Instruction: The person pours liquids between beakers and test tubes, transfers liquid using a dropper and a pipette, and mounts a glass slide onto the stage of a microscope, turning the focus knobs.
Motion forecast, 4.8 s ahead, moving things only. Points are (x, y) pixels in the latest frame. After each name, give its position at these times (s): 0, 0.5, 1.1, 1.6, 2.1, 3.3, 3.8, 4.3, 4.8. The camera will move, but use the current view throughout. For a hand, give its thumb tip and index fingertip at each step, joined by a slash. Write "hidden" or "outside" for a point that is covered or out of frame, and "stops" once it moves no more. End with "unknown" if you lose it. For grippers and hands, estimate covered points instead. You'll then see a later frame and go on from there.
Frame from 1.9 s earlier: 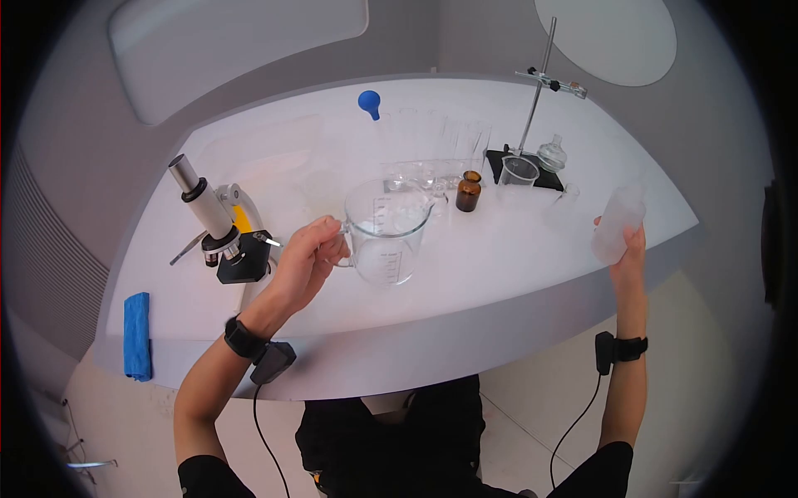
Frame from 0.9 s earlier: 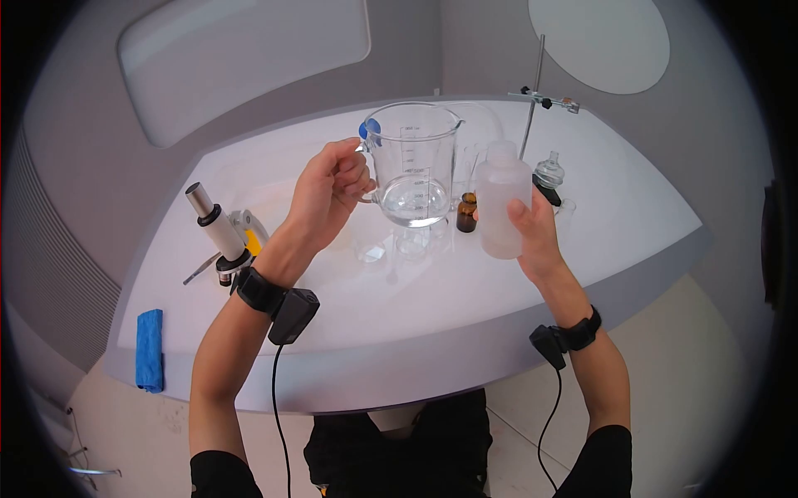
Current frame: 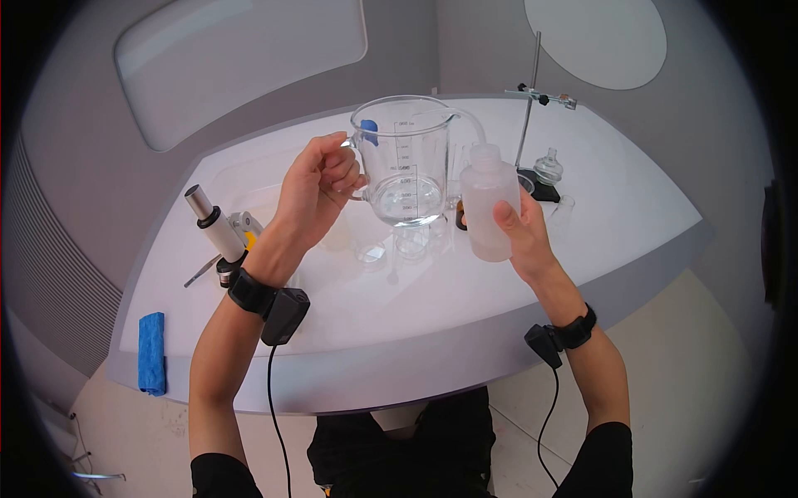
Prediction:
translucent plastic wash bottle: (490, 205) (488, 207) (490, 210) (486, 209) (486, 209) (485, 212) (520, 211) (601, 244) (595, 243)
right hand: (500, 205)/(478, 180) (497, 206)/(477, 181) (498, 209)/(479, 183) (495, 208)/(478, 181) (492, 207)/(477, 178) (491, 210)/(475, 180) (543, 204)/(511, 179) (605, 221)/(608, 211) (583, 240)/(598, 228)

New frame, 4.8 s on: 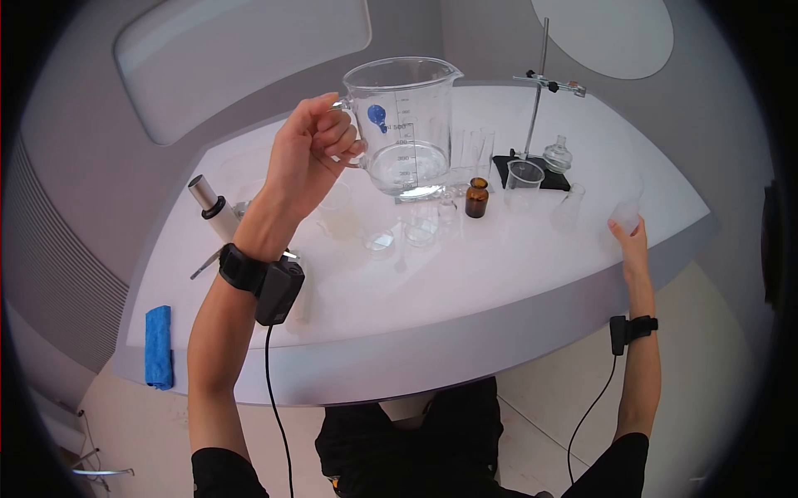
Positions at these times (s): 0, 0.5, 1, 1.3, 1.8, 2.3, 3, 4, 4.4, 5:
glass measuring jug with handle: (403, 129) (396, 134) (413, 180) (425, 220) (441, 241) (447, 248) (461, 243) (437, 238) (420, 237) (426, 225)
glass pipette with blue bulb: (383, 132) (383, 132) (383, 132) (383, 132) (383, 132) (383, 132) (383, 132) (383, 132) (387, 101) (499, 83)
left hand: (329, 95)/(313, 130) (324, 107)/(311, 138) (353, 164)/(342, 196) (376, 208)/(369, 233) (403, 241)/(397, 259) (423, 259)/(435, 280) (428, 308)/(432, 297) (437, 299)/(442, 303) (413, 265)/(406, 294) (389, 231)/(378, 264)
right hand: (612, 220)/(627, 208) (637, 204)/(655, 197) (622, 199)/(635, 180) (580, 223)/(593, 201) (483, 290)/(483, 267) (459, 295)/(455, 282) (485, 270)/(484, 272) (371, 122)/(380, 102) (372, 94)/(384, 91) (527, 33)/(496, 29)

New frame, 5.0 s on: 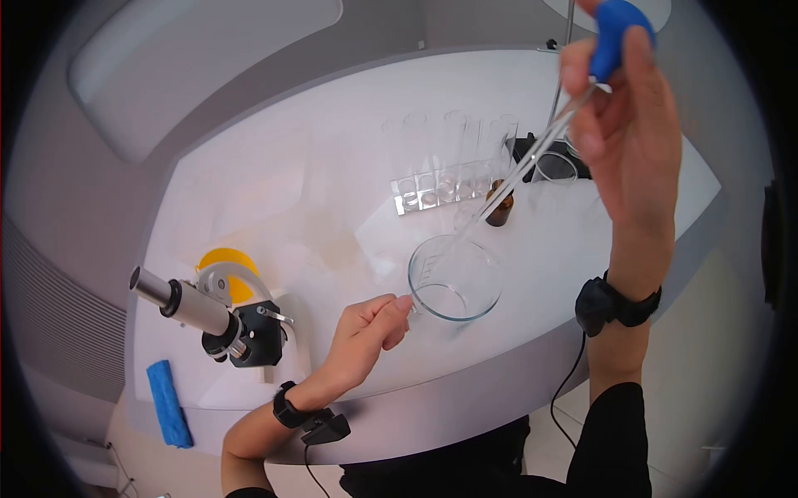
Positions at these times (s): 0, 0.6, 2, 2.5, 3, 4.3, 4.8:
glass measuring jug with handle: (451, 281) (415, 239) (410, 244) stops
glass pipette with blue bulb: (580, 100) (471, 149) (474, 158) (473, 159) (474, 158) (461, 161) (458, 158)
left hand: (403, 297)/(392, 335) (343, 244)/(326, 291) (335, 249)/(315, 298) stops
right hand: (662, 46)/(583, 9) (461, 118)/(446, 80) (472, 112)/(454, 75) (465, 119)/(452, 77) (463, 116)/(451, 75) (447, 127)/(442, 87) (448, 126)/(443, 86)

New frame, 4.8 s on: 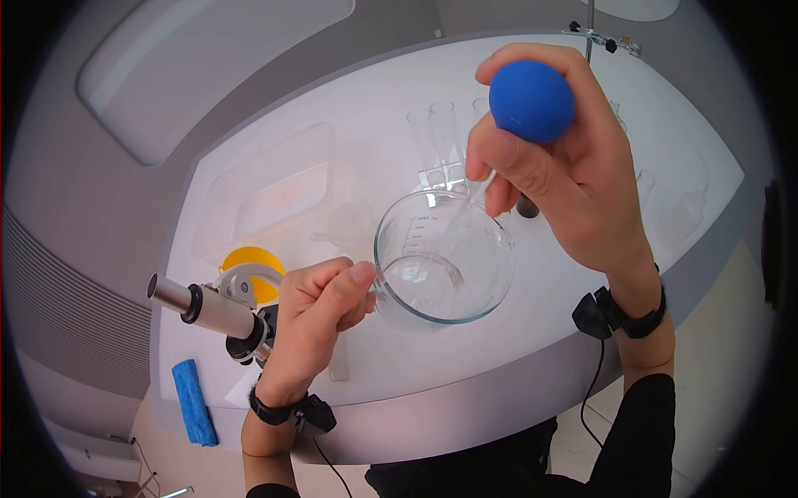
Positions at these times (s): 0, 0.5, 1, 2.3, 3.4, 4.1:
glass measuring jug with handle: (440, 260) (444, 263) (438, 273) (458, 284) (462, 302) (476, 304)
glass pipette with blue bulb: (497, 169) (498, 172) (493, 178) (555, 132) (552, 55) (400, 65)
left hand: (361, 263)/(340, 312) (368, 264)/(346, 314) (378, 266)/(352, 316) (398, 279)/(374, 314) (422, 290)/(410, 320) (433, 303)/(450, 314)
right hand: (491, 139)/(480, 85) (482, 130)/(469, 92) (467, 142)/(465, 98) (549, 57)/(526, 44) (612, 18)/(594, 6) (359, 33)/(379, 14)

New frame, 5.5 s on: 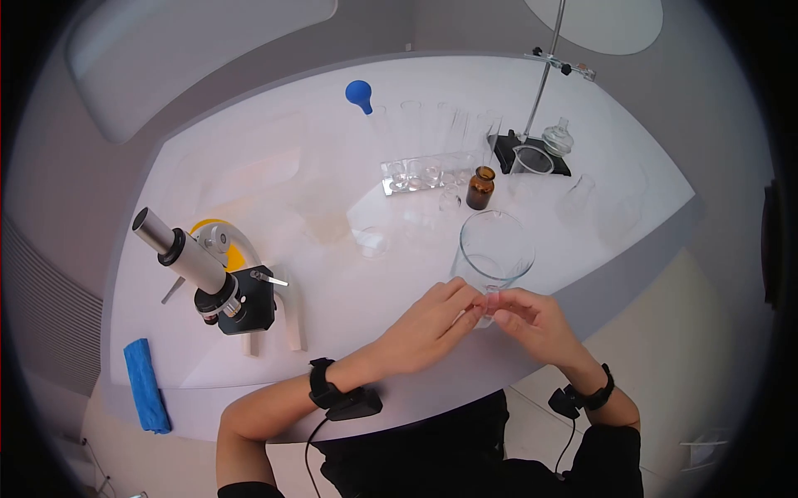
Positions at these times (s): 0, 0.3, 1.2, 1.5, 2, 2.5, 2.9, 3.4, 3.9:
glass measuring jug with handle: (493, 256) (487, 256) (541, 239) (556, 229) (487, 246) stops
small clear glass flask: (450, 199) (450, 199) (450, 199) (450, 199) (450, 199) (446, 207) (422, 275) (408, 276) (408, 276)
clear funnel: (323, 207) (323, 207) (323, 207) (323, 207) (323, 207) (323, 207) (323, 207) (326, 195) (383, 153)
left hand: (473, 313)/(476, 307) (443, 343)/(439, 326) (375, 351)/(372, 334) (405, 339)/(398, 324) (397, 340)/(391, 329) (391, 332)/(388, 322) stops
right hand: (494, 318)/(484, 302) (485, 327)/(478, 312) (585, 234)/(581, 248) (606, 233)/(602, 235) (412, 218)/(403, 172) (446, 204)/(448, 190) (424, 279)/(423, 260) (316, 227)/(298, 181) (364, 194)/(346, 122)

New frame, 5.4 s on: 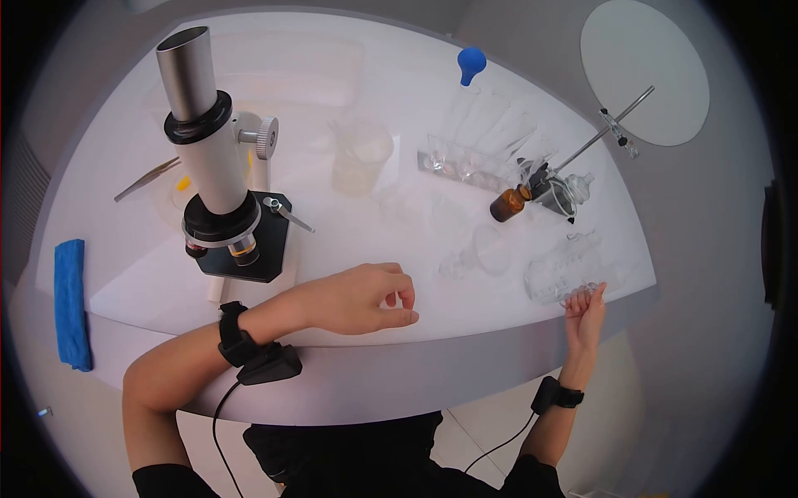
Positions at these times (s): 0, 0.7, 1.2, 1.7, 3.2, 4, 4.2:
glass measuring jug with handle: (564, 269) (561, 262) (549, 253) (550, 251) hidden (550, 251) (548, 251)
right hand: (605, 281)/(591, 300) (612, 241)/(616, 264) (588, 231)/(605, 247) (586, 229)/(605, 243) unknown

